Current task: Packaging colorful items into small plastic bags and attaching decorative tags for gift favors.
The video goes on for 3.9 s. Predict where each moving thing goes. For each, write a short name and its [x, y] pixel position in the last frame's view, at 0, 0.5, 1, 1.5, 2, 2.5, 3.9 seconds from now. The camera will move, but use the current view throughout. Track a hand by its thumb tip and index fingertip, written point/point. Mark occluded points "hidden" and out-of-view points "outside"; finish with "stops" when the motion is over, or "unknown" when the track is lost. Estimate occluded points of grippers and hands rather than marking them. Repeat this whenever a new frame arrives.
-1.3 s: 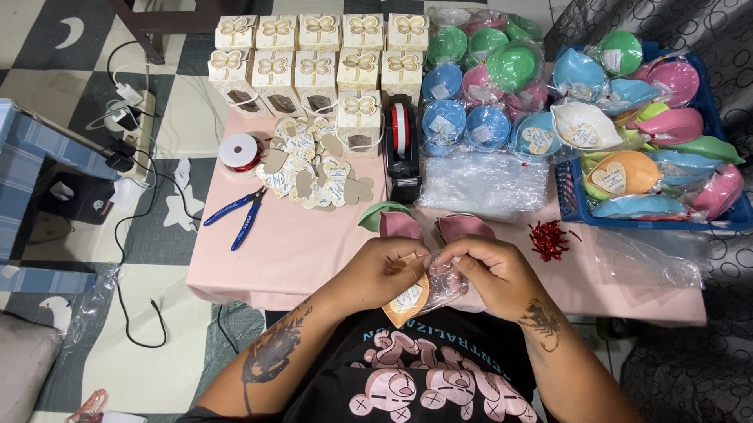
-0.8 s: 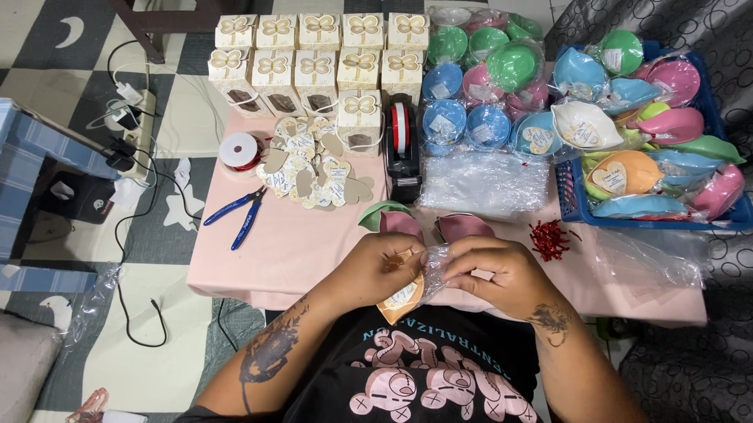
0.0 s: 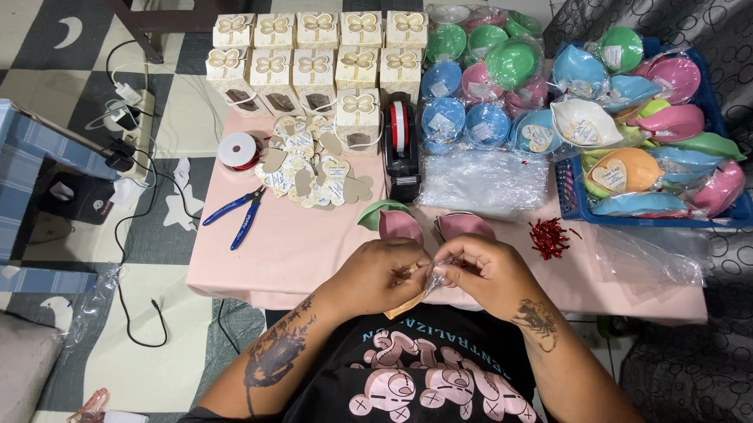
left hand: [427, 271]/[421, 273] [431, 274]/[429, 254] [435, 281]/[434, 267] [434, 276]/[433, 260] [431, 284]/[432, 272] [434, 293]/[431, 271] [434, 297]/[435, 274]
right hand: [441, 266]/[434, 255] [442, 265]/[433, 255] [443, 275]/[436, 273] [450, 268]/[441, 275] [446, 279]/[438, 280] [443, 273]/[440, 274] [445, 270]/[442, 271]

